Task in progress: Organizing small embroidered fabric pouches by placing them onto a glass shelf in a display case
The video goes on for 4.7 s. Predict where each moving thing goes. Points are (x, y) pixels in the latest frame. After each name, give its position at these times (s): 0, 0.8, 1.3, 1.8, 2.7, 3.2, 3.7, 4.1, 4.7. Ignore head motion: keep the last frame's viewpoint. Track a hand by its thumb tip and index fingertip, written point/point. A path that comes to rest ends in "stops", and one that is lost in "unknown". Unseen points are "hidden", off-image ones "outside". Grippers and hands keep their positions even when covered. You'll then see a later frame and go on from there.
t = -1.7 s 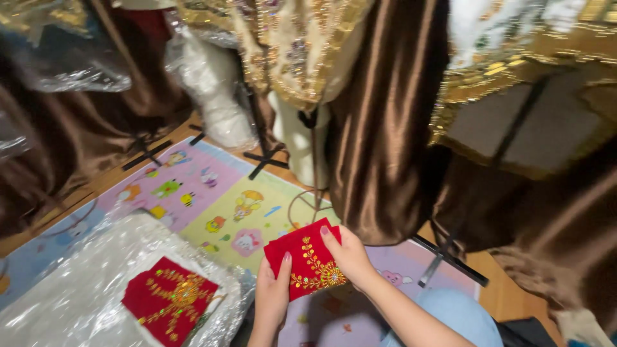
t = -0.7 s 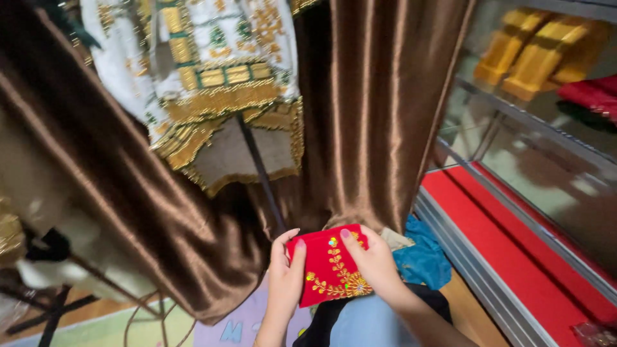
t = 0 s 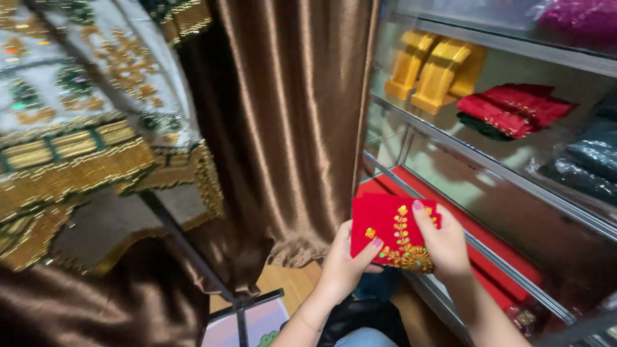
red gold-embroidered pouch: (395, 232) (478, 146) (504, 106) (505, 92) (505, 107) (503, 101) (503, 101) (504, 100) (504, 96)
left hand: (377, 244)/(368, 222) (456, 150)/(436, 136) (473, 108)/(465, 109) (483, 96)/(479, 84) (477, 107)/(475, 100) (477, 102)/(477, 94) (477, 100)/(479, 93) (478, 100)/(482, 96) (484, 102)/(481, 97)
right hand: (419, 206)/(413, 209) (500, 159)/(533, 148) (515, 127)/(511, 118) (530, 109)/(522, 103) (526, 120)/(522, 113) (523, 116)/(518, 106) (524, 117)/(520, 109) (525, 115)/(536, 108) (510, 105)/(510, 102)

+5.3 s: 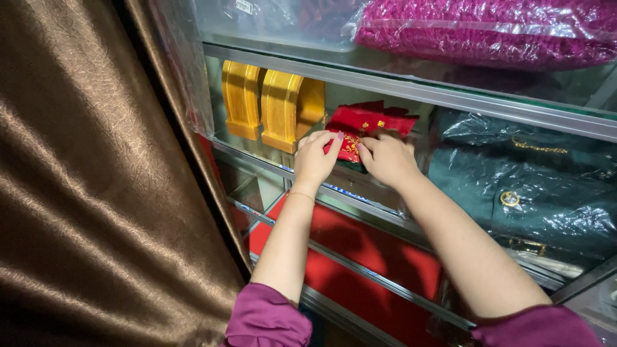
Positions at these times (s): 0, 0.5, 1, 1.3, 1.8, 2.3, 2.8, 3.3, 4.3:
red gold-embroidered pouch: (359, 132) (357, 130) (358, 129) (357, 137) (364, 169) stops
left hand: (339, 140)/(339, 140) (344, 139)/(336, 127) (346, 133)/(328, 113) (339, 169)/(321, 142) (316, 248)/(281, 207) outside outside unknown
right hand: (361, 147)/(359, 145) (363, 144)/(365, 141) (363, 139)/(366, 126) (363, 148)/(373, 122) (357, 192)/(377, 138) outside/(292, 330) outside outside unknown

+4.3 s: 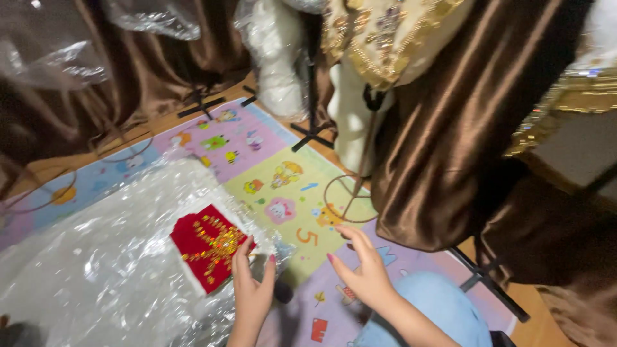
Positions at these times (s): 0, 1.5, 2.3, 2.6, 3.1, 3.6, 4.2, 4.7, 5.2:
red gold-embroidered pouch: (211, 247) (251, 246) (391, 249) (460, 281) outside outside outside hidden hidden
left hand: (271, 261)/(252, 239) (254, 284)/(260, 265) (351, 252)/(356, 233) (421, 273)/(417, 242) (541, 342)/(547, 303) outside outside unknown
right hand: (333, 260)/(336, 230) (276, 234)/(261, 242) (407, 274)/(398, 235) (466, 298)/(457, 270) outside outside outside unknown

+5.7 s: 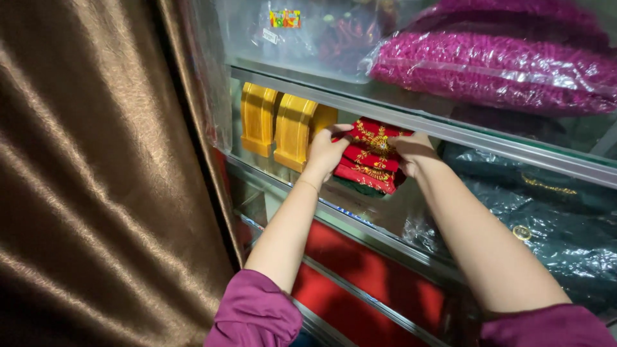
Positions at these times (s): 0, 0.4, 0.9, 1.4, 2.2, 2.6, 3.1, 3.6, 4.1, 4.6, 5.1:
left hand: (353, 139)/(352, 128) (352, 150)/(347, 144) (361, 153)/(346, 137) (359, 149)/(342, 137) (357, 155)/(350, 146) (351, 156)/(349, 145) (348, 154)/(357, 146) (354, 147)/(351, 154) (352, 166)/(350, 147) (353, 165)/(352, 148) (347, 165)/(350, 152)
right hand: (392, 142)/(400, 141) (392, 154)/(409, 147) (396, 141)/(404, 136) (388, 140)/(403, 136) (395, 148)/(410, 140) (389, 150)/(409, 139) (388, 150)/(404, 142) (380, 157)/(396, 144) (396, 145)/(395, 130) (383, 157)/(369, 141) (374, 146)/(373, 144)

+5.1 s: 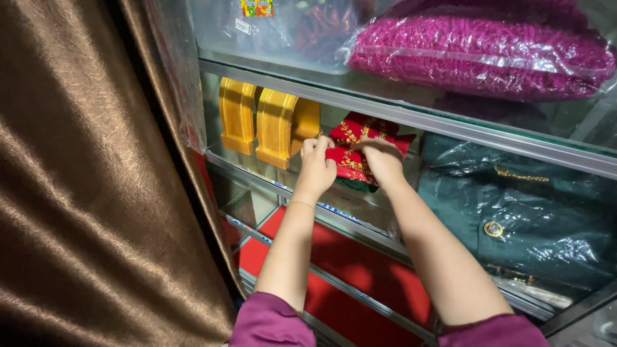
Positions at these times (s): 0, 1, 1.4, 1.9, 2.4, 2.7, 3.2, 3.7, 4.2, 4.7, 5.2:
red gold-embroidered pouch: (362, 134) (357, 138) (352, 142) (353, 141) (356, 141) (358, 141) (358, 141) (358, 136) (359, 141) (342, 214) (342, 214)
left hand: (330, 163)/(333, 148) (340, 154)/(336, 150) (333, 147)/(330, 141) (335, 150)/(330, 148) (338, 143)/(325, 145) (338, 148)/(326, 148) (348, 153)/(343, 135) (341, 156)/(337, 138) (328, 186)/(326, 159) (277, 299)/(272, 253) outside
right hand: (358, 142)/(357, 139) (353, 152)/(366, 144) (369, 135)/(372, 129) (358, 147)/(366, 140) (369, 142)/(382, 135) (361, 148)/(376, 139) (366, 148)/(374, 145) (356, 153)/(359, 148) (354, 166)/(353, 139) (330, 234)/(332, 192) outside/(280, 301)

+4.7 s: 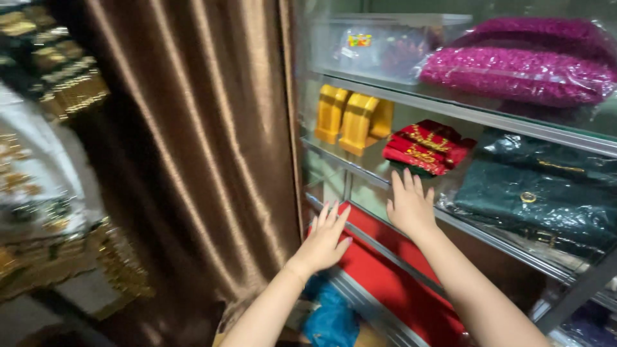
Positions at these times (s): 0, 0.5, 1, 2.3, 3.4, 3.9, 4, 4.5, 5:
left hand: (348, 241)/(348, 208) (290, 311)/(274, 264) outside unknown
right hand: (391, 204)/(396, 174) (347, 269)/(355, 229) (262, 345)/(263, 298) outside unknown

